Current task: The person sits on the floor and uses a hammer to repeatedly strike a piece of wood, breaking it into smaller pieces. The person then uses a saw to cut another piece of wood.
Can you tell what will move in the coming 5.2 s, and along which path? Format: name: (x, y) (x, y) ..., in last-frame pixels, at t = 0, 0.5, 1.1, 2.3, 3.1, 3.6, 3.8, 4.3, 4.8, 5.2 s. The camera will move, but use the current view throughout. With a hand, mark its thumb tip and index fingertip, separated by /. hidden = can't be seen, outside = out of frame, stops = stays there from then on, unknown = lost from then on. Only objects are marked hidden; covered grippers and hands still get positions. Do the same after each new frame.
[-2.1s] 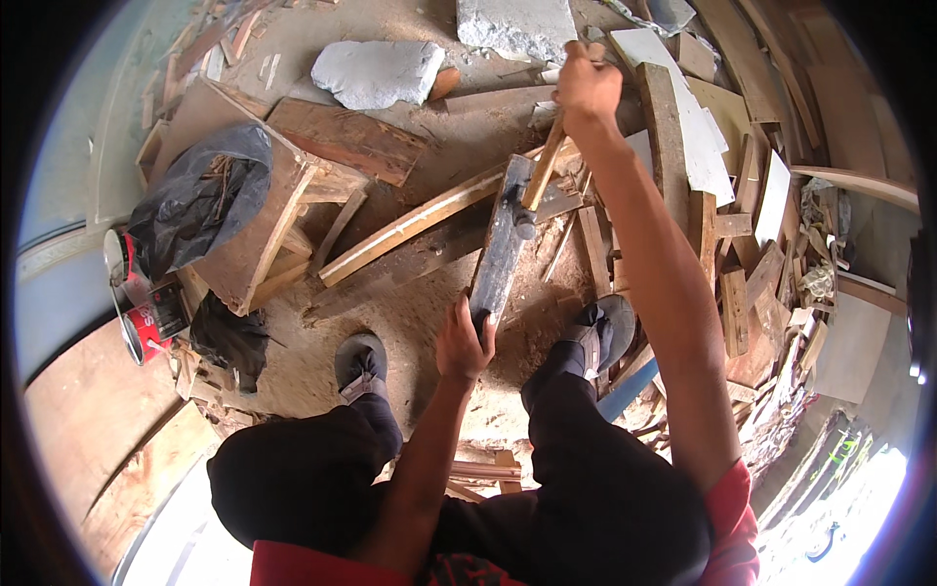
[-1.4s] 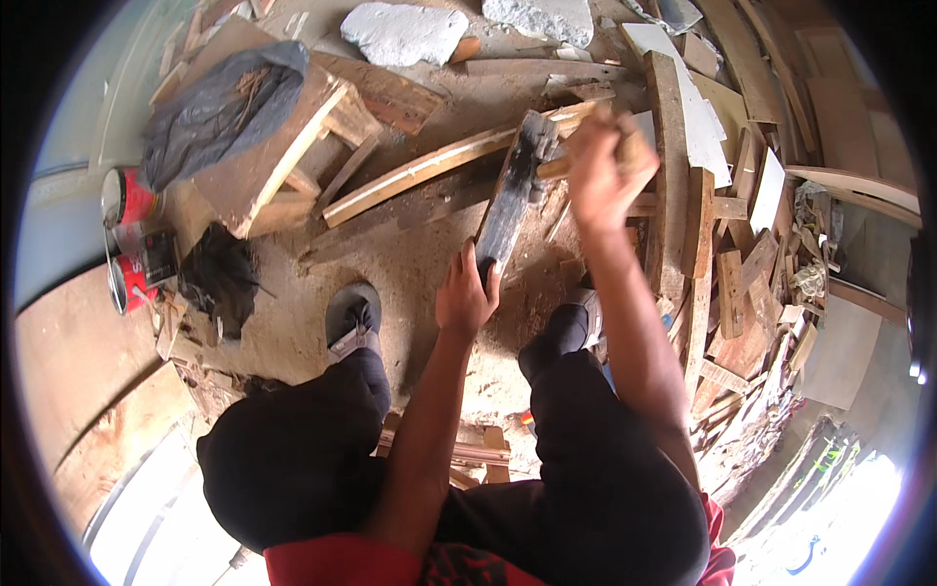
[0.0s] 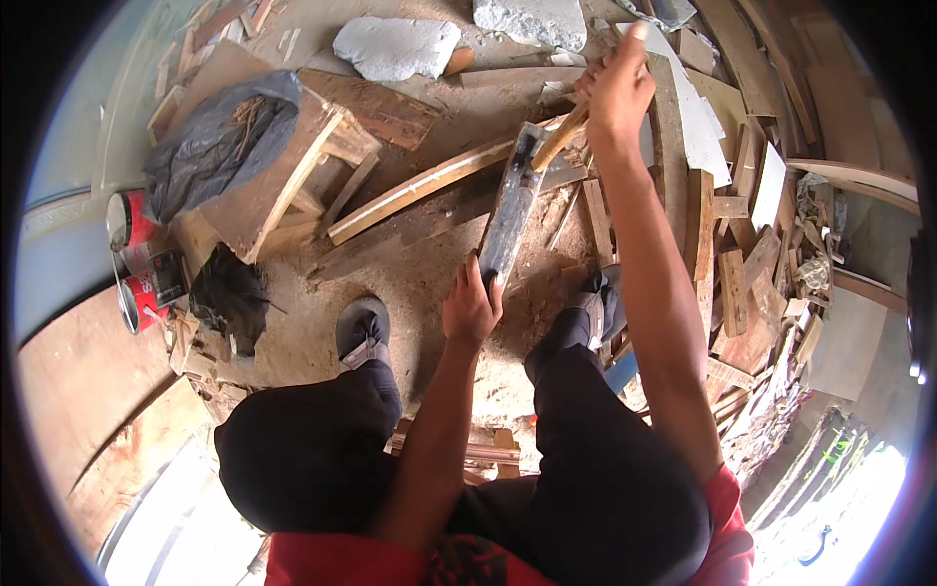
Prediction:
claw hammer with wooden handle: (559, 138) (616, 177) (624, 160) (640, 200) (599, 417) outside outside (493, 548) (448, 490) (383, 432)
dark grey weathered plank: (501, 246) (520, 280) (528, 282) (541, 286) (482, 421) stops
left hand: (497, 280)/(472, 254) (524, 290)/(504, 262) (529, 286)/(509, 265) (523, 291)/(512, 272) (490, 242)/(506, 236) (452, 302)/(459, 301) (469, 371)/(471, 347) (458, 347)/(457, 351) (438, 346)/(414, 346) (315, 321)/(336, 343)
right hand: (641, 31)/(610, 68) (708, 111)/(687, 136) (676, 59)/(693, 91) (725, 148)/(701, 152) (714, 422)/(666, 443) outside outside outside (499, 465)/(496, 473) (525, 388)/(482, 411)

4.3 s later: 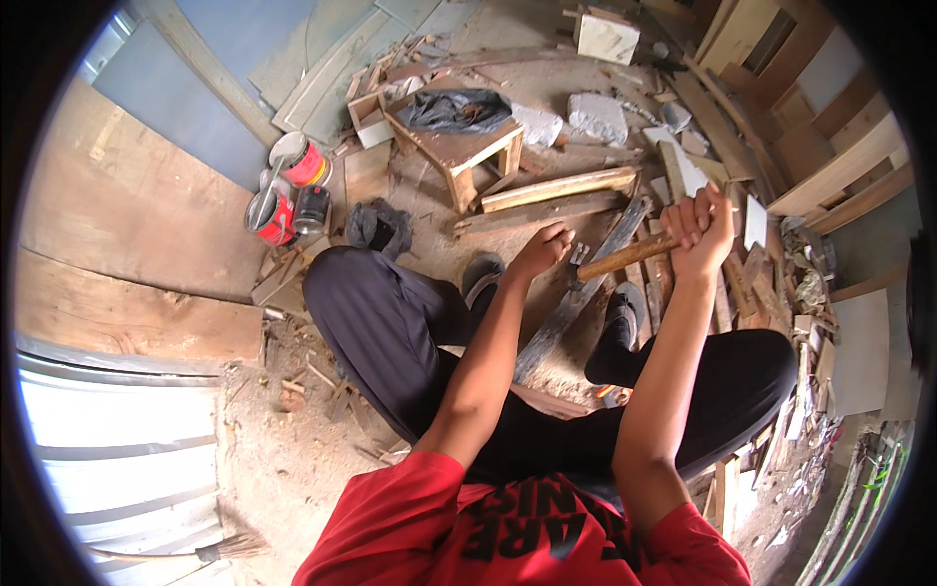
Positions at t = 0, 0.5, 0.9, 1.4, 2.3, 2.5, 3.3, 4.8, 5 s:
claw hammer with wooden handle: (625, 256) (586, 251) (545, 226) (552, 226) (600, 243) (608, 239) (631, 250) (603, 255) (611, 259)
left hand: (573, 234)/(569, 246) (551, 260)/(529, 270) (475, 225)/(482, 246) (476, 234)/(478, 257) (529, 257)/(522, 273) (548, 241)/(536, 254) (559, 263)/(563, 264) (544, 268)/(546, 269) (544, 273)/(545, 277)
right hand: (714, 186)/(709, 224) (619, 164)/(618, 196) (621, 154)/(607, 178) (595, 169)/(598, 199) (596, 207)/(600, 242) (627, 179)/(627, 217) (681, 189)/(670, 224) (645, 187)/(642, 217) (653, 189)/(652, 219)

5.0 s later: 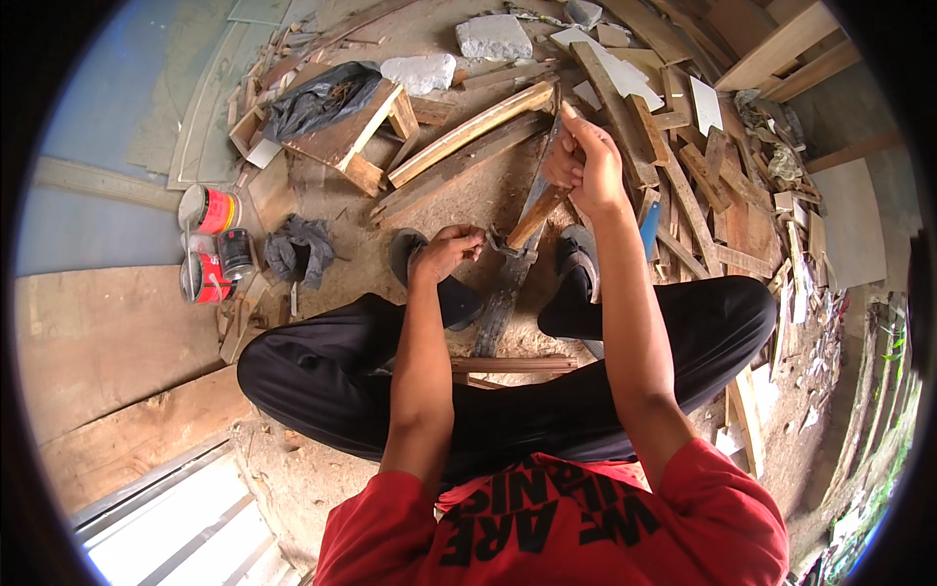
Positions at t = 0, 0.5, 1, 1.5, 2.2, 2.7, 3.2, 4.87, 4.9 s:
claw hammer with wooden handle: (536, 217) (545, 225) (551, 220) (570, 204) (557, 211) (574, 204) (637, 171) (633, 217) (633, 217)
light yellow wooden plank: (470, 130) (470, 130) (470, 130) (470, 130) (470, 130) (470, 130) (470, 130) (536, 208) (537, 210)
left hand: (478, 236)/(481, 239) (499, 230)/(490, 245) (499, 224)/(494, 238) (487, 208)/(491, 219) (504, 202)/(490, 209) (440, 185)/(438, 190) (421, 208)/(401, 205) (505, 253)/(500, 248) (503, 255)/(497, 248)
right hand: (566, 114)/(575, 152) (537, 131)/(565, 158) (570, 122)/(580, 150) (665, 109)/(661, 135) (573, 121)/(580, 165) (577, 117)/(573, 154) (663, 101)/(651, 127) (510, 220)/(534, 231) (511, 225)/(535, 237)

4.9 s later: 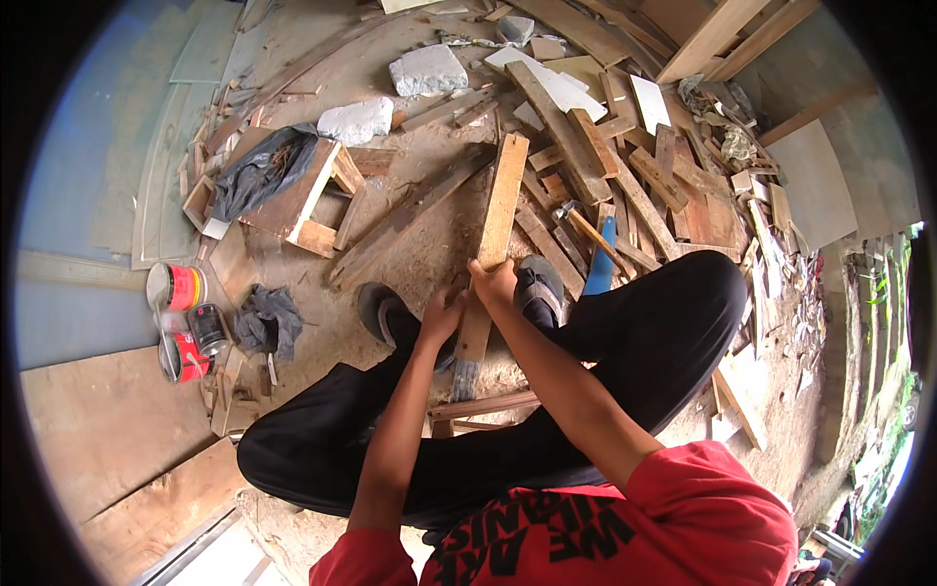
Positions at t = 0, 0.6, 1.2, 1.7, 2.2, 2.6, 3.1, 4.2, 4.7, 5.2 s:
dark grey weathered plank: (466, 378) (464, 354) (485, 236) (493, 233) (484, 232) (489, 223) (490, 206) (491, 214) (468, 234) (482, 226)
light yellow wooden plank: (493, 243) (493, 247) (496, 248) (502, 241) (491, 244) (491, 241) (496, 232) (491, 237) (485, 236) (506, 229)
left hand: (466, 294)/(460, 287) (464, 320)/(455, 306) (458, 304)/(461, 306) (463, 316)/(466, 320) (464, 329)/(464, 329) (496, 341)/(474, 332) (495, 343)/(467, 328) (491, 346)/(469, 331) (440, 279)/(441, 288) (495, 250)/(481, 258)
right hand: (470, 262)/(496, 268) (465, 275)/(502, 266) (471, 266)/(505, 260) (480, 255)/(517, 251) (467, 268)/(506, 257) (461, 269)/(509, 254) (466, 269)/(503, 254) (474, 271)/(510, 257) (459, 249)/(488, 235) (492, 202)/(495, 202)

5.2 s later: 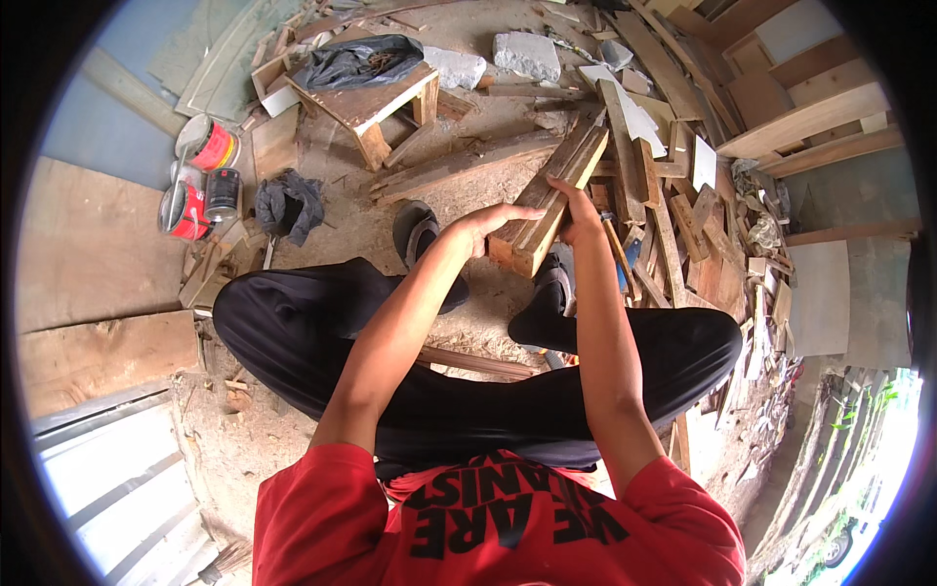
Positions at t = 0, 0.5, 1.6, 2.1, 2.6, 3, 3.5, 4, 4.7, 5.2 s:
dark grey weathered plank: (545, 186) (538, 182) (533, 29) (614, 22) (601, 110) (540, 166) (477, 194) (655, 198) (622, 203) (609, 190)
light yellow wooden plank: (564, 198) (556, 196) (555, 84) (612, 76) (572, 140) (555, 193) (569, 186) (497, 185) (484, 187) (476, 186)
left hand: (540, 216)/(518, 225) (542, 214)/(514, 218) (582, 97)/(535, 52) (632, 116)/(610, 37) (280, 195)/(308, 148) (490, 271)/(455, 133) (530, 230)/(490, 141) (352, 176)/(367, 176) (378, 167)/(374, 178) (352, 181)/(348, 190)
right hand: (550, 179)/(548, 183) (547, 175)/(541, 178) (480, 189)/(540, 157) (689, 9)/(670, 3) (743, 134)/(723, 115) (659, 183)/(636, 168) (660, 184)/(629, 169) (624, 174)/(603, 185) (587, 186)/(567, 192) (563, 175)/(547, 182)

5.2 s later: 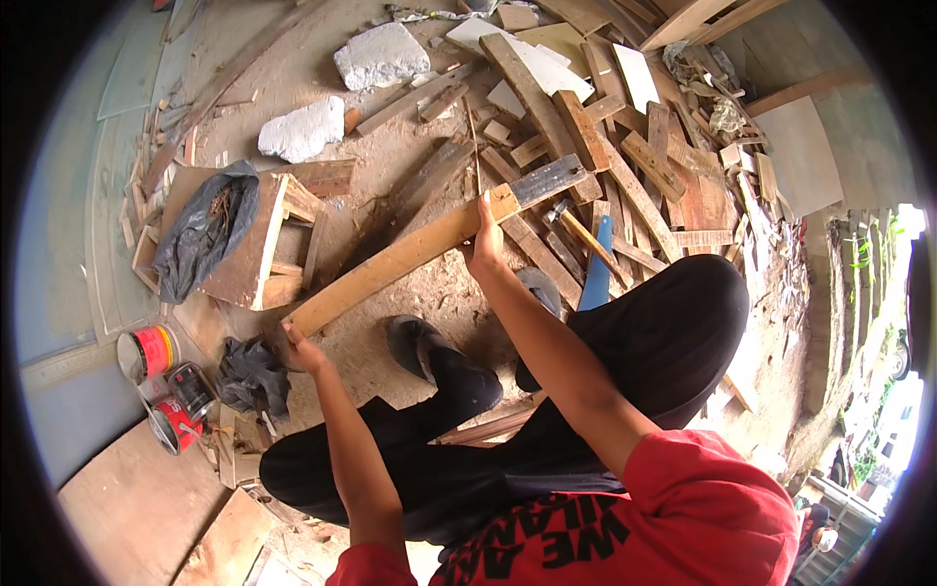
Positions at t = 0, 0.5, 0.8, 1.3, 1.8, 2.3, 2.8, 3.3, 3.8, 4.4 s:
dark grey weathered plank: (546, 180) (554, 187) (549, 184) (551, 186) (545, 185) (536, 184) (536, 185) (535, 188) stops
blue hand saw with orange handle: (596, 278) (596, 278) (596, 278) (596, 278) (596, 278) (585, 300) (664, 221) (626, 199) (627, 193) (673, 200)
left hand: (285, 324)/(288, 324) (300, 313)/(300, 312) (299, 305)/(279, 315) (467, 246)/(448, 211) (460, 244)/(438, 217) (454, 242)/(434, 214) stops
right hand: (487, 196)/(473, 203) (498, 197)/(481, 208) (489, 193)/(476, 210) (493, 192)/(483, 210) (601, 276)/(607, 288) (583, 299)/(592, 306) (659, 222)/(662, 231) (643, 279)/(645, 254) (633, 262)/(636, 247) (658, 231)/(653, 241)

